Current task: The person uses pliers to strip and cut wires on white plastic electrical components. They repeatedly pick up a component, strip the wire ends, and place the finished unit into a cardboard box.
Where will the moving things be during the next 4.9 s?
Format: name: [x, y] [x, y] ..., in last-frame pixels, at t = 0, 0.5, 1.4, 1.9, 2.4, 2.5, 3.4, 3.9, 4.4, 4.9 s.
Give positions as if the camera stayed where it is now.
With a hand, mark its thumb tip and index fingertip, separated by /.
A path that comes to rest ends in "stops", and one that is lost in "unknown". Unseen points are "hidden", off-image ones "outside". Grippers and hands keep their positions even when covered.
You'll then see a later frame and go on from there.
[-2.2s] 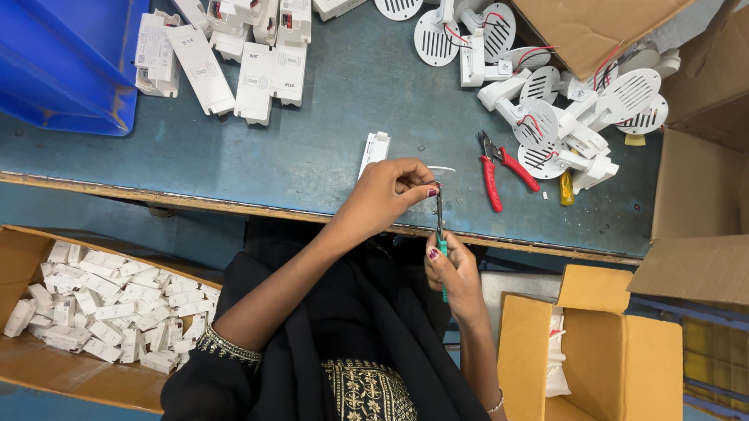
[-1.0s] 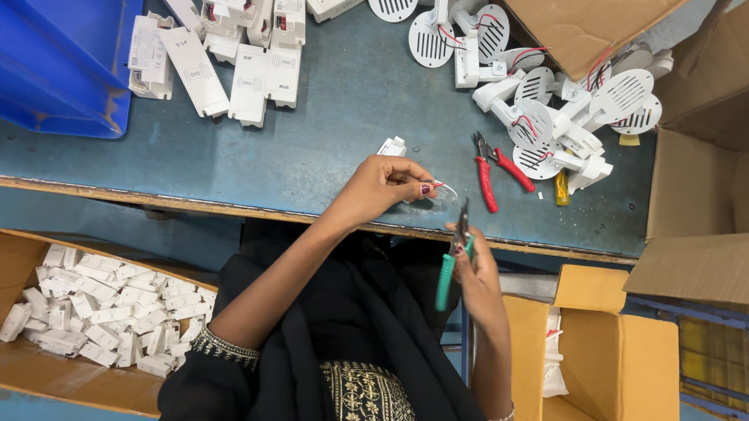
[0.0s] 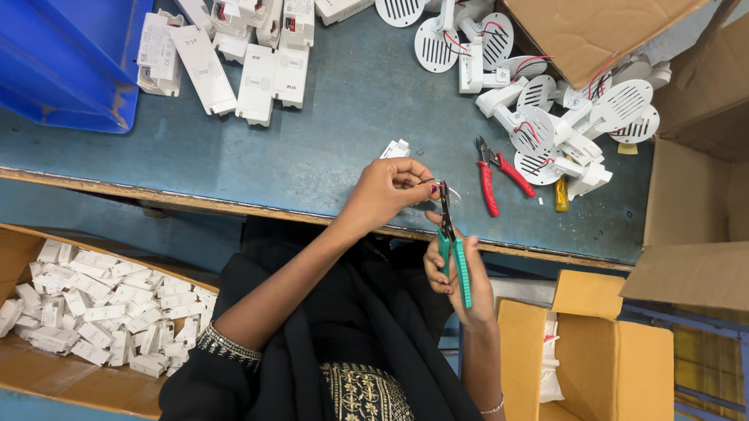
green-handled wire stripper: [452, 243] [452, 245] [453, 244] [581, 242] [482, 259] [461, 260] [436, 253] [440, 251] [447, 248] [448, 249]
white wired fixture with round slotted base: [396, 153] [396, 154] [407, 158] [410, 158] [406, 157] [405, 157] stops
left hand: [433, 188]/[432, 184] [435, 189]/[433, 185] [429, 191]/[433, 191] [426, 191]/[435, 186] [419, 180]/[421, 184] [422, 184]/[422, 184] [428, 198]/[436, 189] stops
right hand: [468, 239]/[432, 216] [442, 257]/[435, 221] [458, 253]/[435, 226] [570, 243]/[583, 227] [464, 277]/[465, 238] [441, 275]/[444, 240] [411, 263]/[433, 229] [421, 260]/[433, 227] [477, 258]/[428, 227] [439, 264]/[431, 226]

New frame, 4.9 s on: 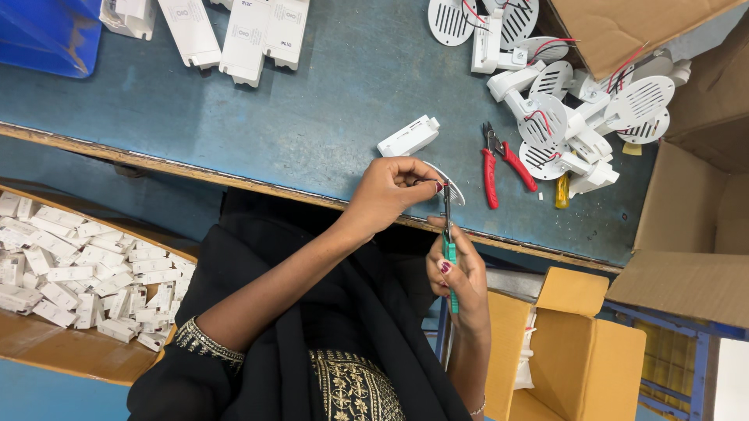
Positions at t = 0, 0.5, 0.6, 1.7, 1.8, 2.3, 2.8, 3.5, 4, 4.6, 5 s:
green-handled wire stripper: [451, 246] [449, 248] [449, 248] [454, 254] [453, 253] [565, 241] [445, 252] [441, 246] stops
white wired fixture with round slotted base: [410, 141] [408, 141] [410, 142] [420, 154] [418, 153] [415, 150] [420, 146] [417, 146] stops
left hand: [438, 187]/[442, 182] [439, 191]/[442, 188] [438, 193]/[440, 189] [434, 195]/[438, 194] [433, 195]/[438, 194] [422, 185]/[432, 182] [427, 183]/[436, 178] [428, 180]/[434, 174] [427, 182]/[432, 176] [425, 184]/[432, 178] [424, 189]/[429, 189]
right hand: [441, 262]/[434, 218] [435, 261]/[441, 223] [435, 262]/[443, 222] [442, 259]/[433, 226] [437, 261]/[433, 230] [526, 240]/[539, 218] [427, 265]/[423, 229] [420, 270]/[418, 219] [420, 269]/[420, 213] [428, 255]/[425, 217] [443, 251]/[429, 225]

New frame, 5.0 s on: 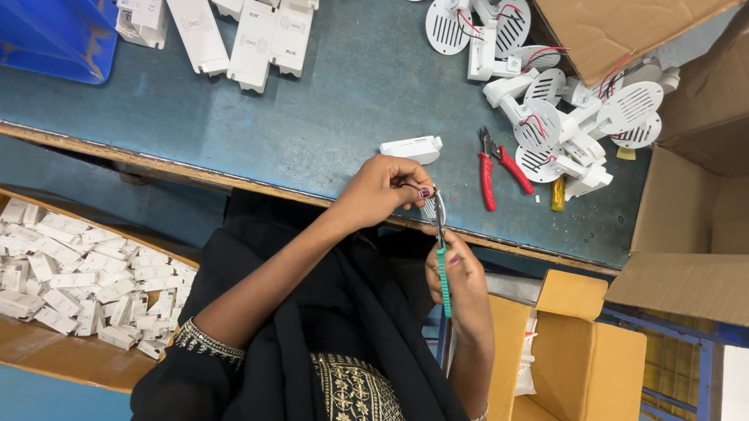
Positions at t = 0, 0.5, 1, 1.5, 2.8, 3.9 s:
green-handled wire stripper: [441, 249] [485, 248] [605, 221] stops
white wired fixture with round slotted base: [413, 152] [416, 158] [421, 158] [415, 162] [422, 164] [423, 168]
right hand: [443, 254]/[430, 229] [476, 260]/[463, 230] [601, 225]/[628, 214] [453, 202]/[456, 190] [451, 198]/[456, 186] [470, 211]/[472, 213]

